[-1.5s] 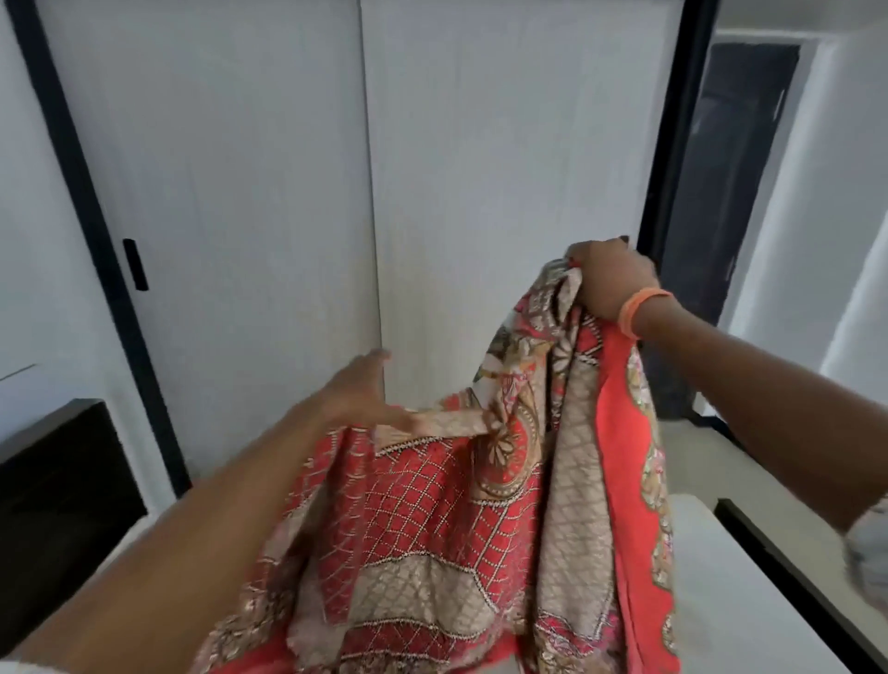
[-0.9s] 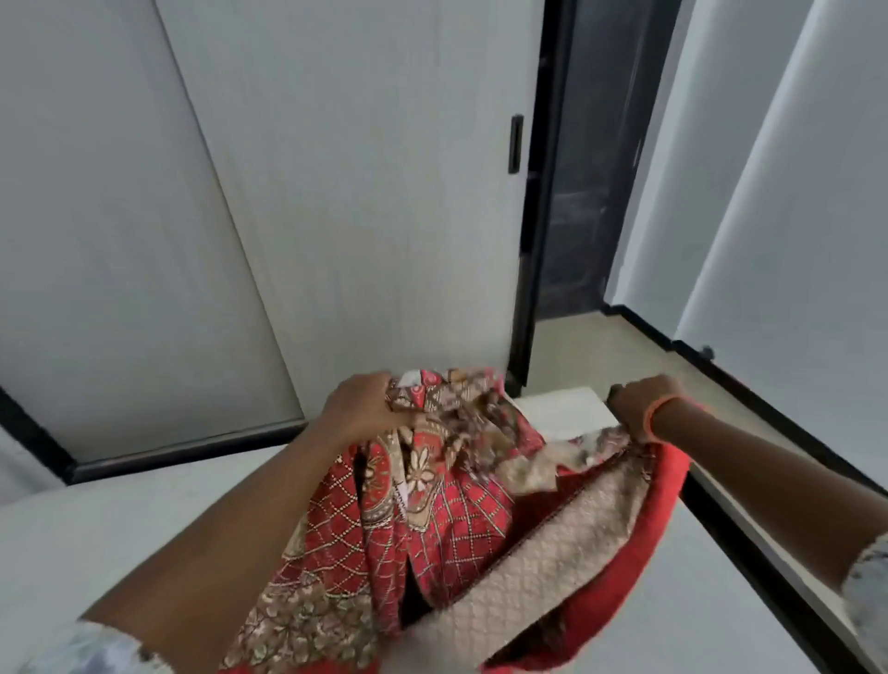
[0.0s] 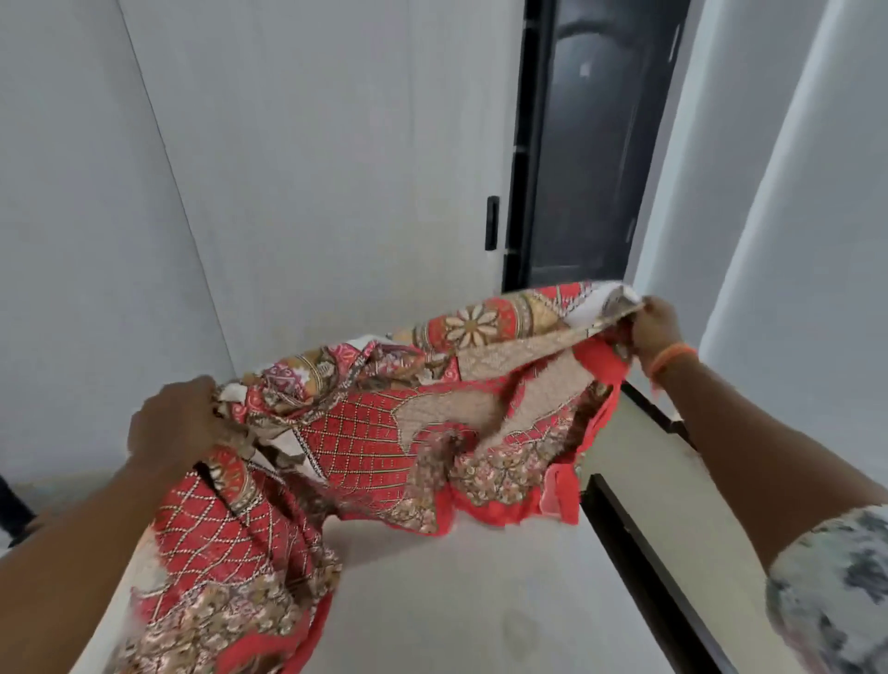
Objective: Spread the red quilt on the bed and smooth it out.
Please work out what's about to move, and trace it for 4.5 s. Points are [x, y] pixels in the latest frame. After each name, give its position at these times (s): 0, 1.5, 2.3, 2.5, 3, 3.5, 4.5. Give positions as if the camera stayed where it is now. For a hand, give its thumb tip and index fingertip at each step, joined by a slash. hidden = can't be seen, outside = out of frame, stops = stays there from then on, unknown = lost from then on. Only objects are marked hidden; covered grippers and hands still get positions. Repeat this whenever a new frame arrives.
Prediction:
red patterned quilt: [382, 438] outside outside outside outside outside outside
left hand: [250, 449]/[216, 425] outside unknown
right hand: [621, 325]/[612, 328] outside unknown

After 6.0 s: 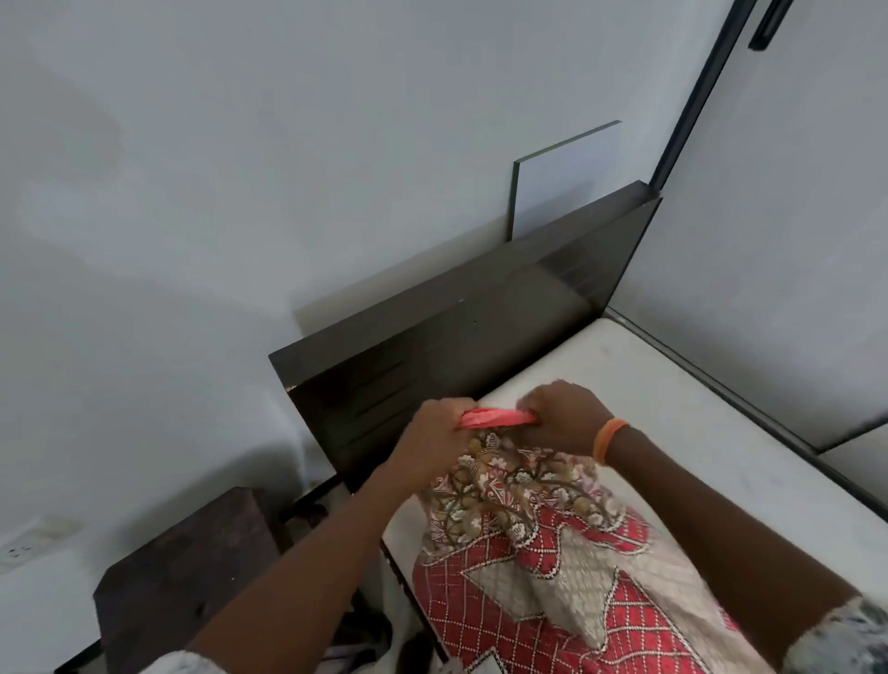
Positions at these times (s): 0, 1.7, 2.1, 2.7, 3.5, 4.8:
red patterned quilt: [569, 570] hidden [589, 420] [555, 452] [518, 506] outside

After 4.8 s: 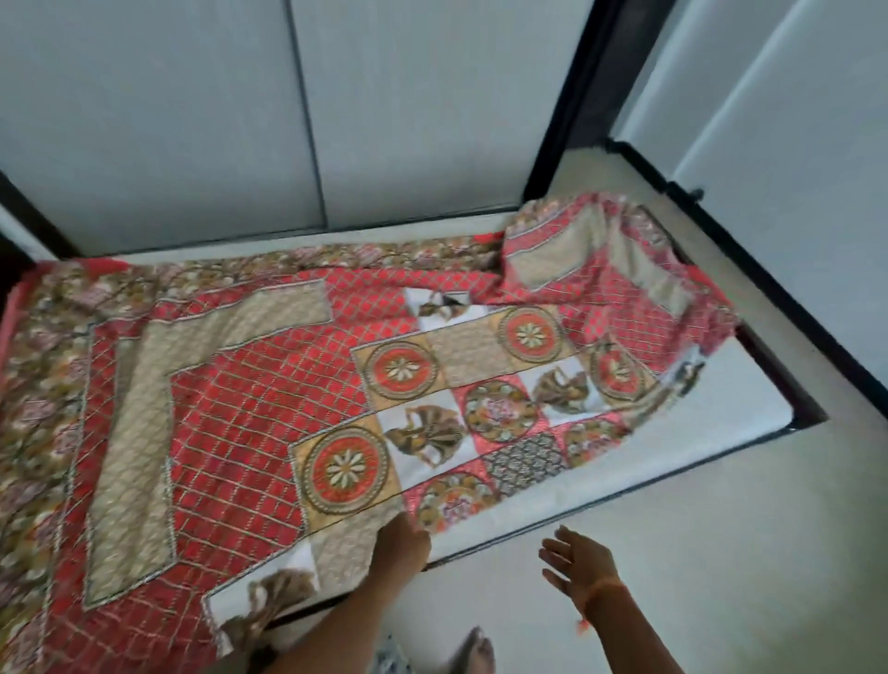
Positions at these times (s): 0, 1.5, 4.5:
red patterned quilt: [368, 389] [646, 317] [506, 395]
left hand: [426, 532]/[425, 534] [693, 364]/[678, 372] [508, 516]/[511, 525]
right hand: [568, 536]/[560, 537] [727, 327]/[735, 331] [593, 482]/[581, 473]

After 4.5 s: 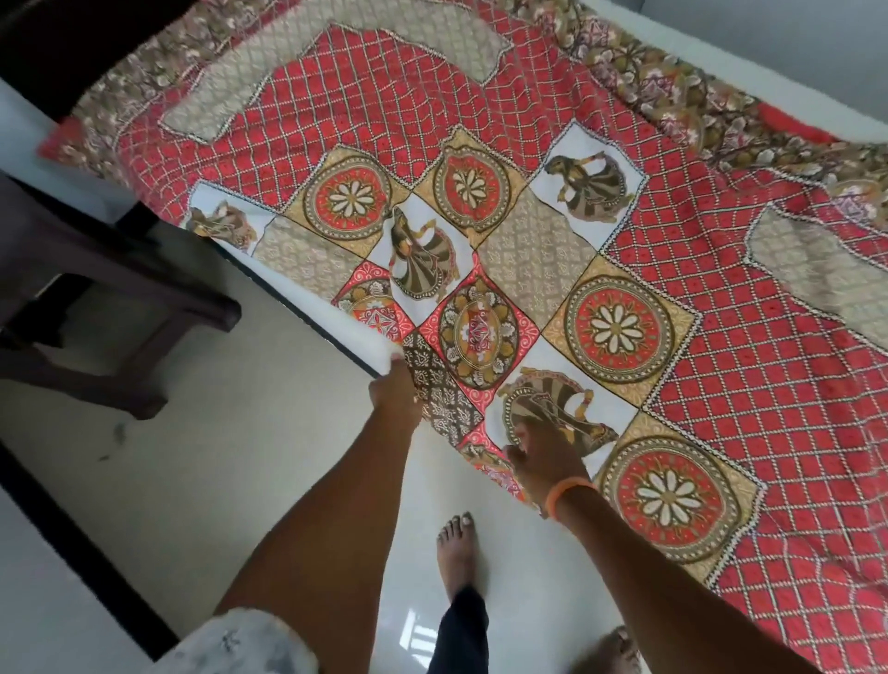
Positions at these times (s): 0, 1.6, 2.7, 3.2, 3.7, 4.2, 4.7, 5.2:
red patterned quilt: [527, 264] [879, 248] [879, 248] [879, 248] [879, 248] [879, 248] outside [827, 384]
left hand: [397, 362]/[404, 382] [743, 521]/[736, 525] outside outside outside outside outside outside
right hand: [508, 441]/[514, 426] [878, 634]/outside unknown

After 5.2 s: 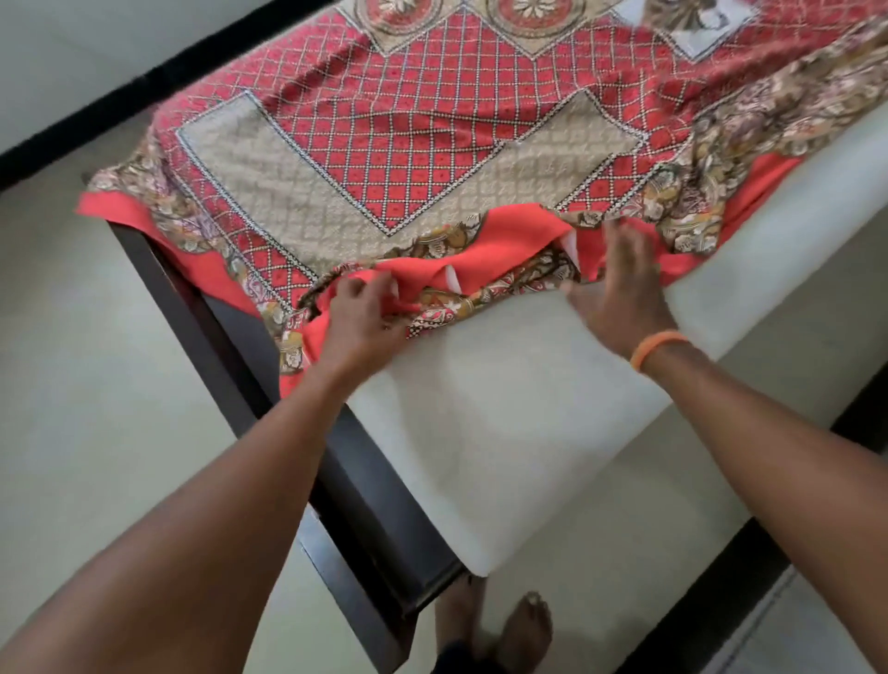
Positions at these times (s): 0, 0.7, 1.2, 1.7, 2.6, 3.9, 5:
red patterned quilt: [444, 132] [440, 158] [471, 243] [486, 244] [511, 153] [511, 153] outside
left hand: [404, 325]/[392, 290] [397, 303]/[395, 292] [506, 652]/[504, 639] [500, 570]/[493, 567] outside outside outside
right hand: [566, 284]/[611, 217] [638, 263]/[627, 258] [644, 470]/[637, 475] [607, 506]/[615, 510] outside outside outside

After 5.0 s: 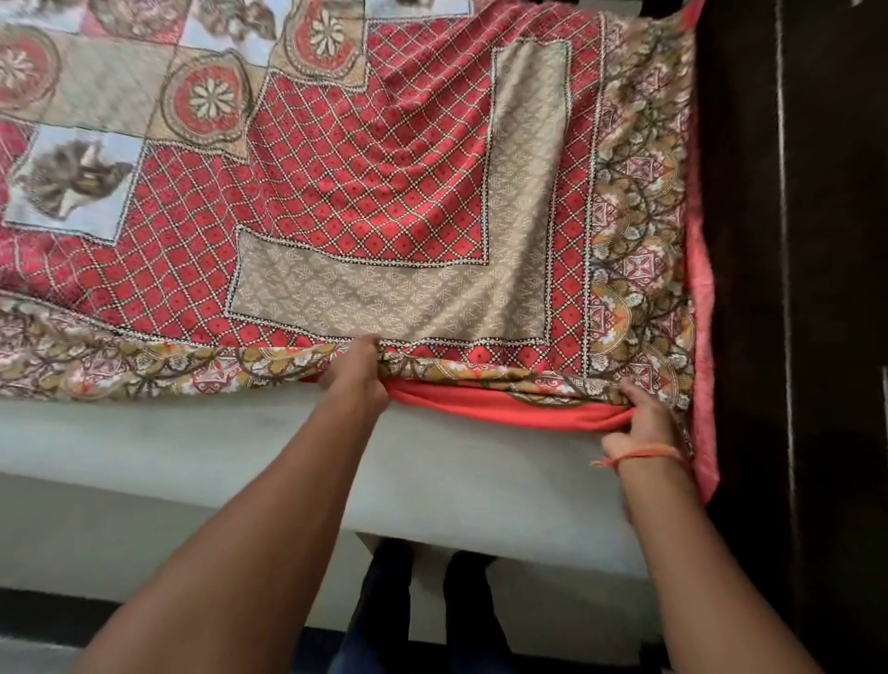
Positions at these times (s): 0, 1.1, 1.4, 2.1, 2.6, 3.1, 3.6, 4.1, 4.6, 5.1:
red patterned quilt: [347, 195] [370, 285] [380, 300] [345, 296] [120, 275] [48, 257] [63, 279] [39, 294] [36, 270] outside
left hand: [382, 329]/[370, 342] [425, 498]/[417, 515] [424, 517]/[438, 531] [301, 487]/[294, 509] [79, 424]/[98, 435] [60, 369]/[78, 390] [37, 436]/[48, 451] [62, 531]/[93, 545] [88, 543]/[102, 552] outside
right hand: [619, 375]/[621, 377] [652, 508]/[662, 511] [696, 551]/[678, 531] [444, 496]/[448, 482] [130, 495]/[132, 451] [113, 386]/[120, 404] [101, 402]/[115, 415] [69, 499]/[86, 476] [45, 500]/[37, 506] outside

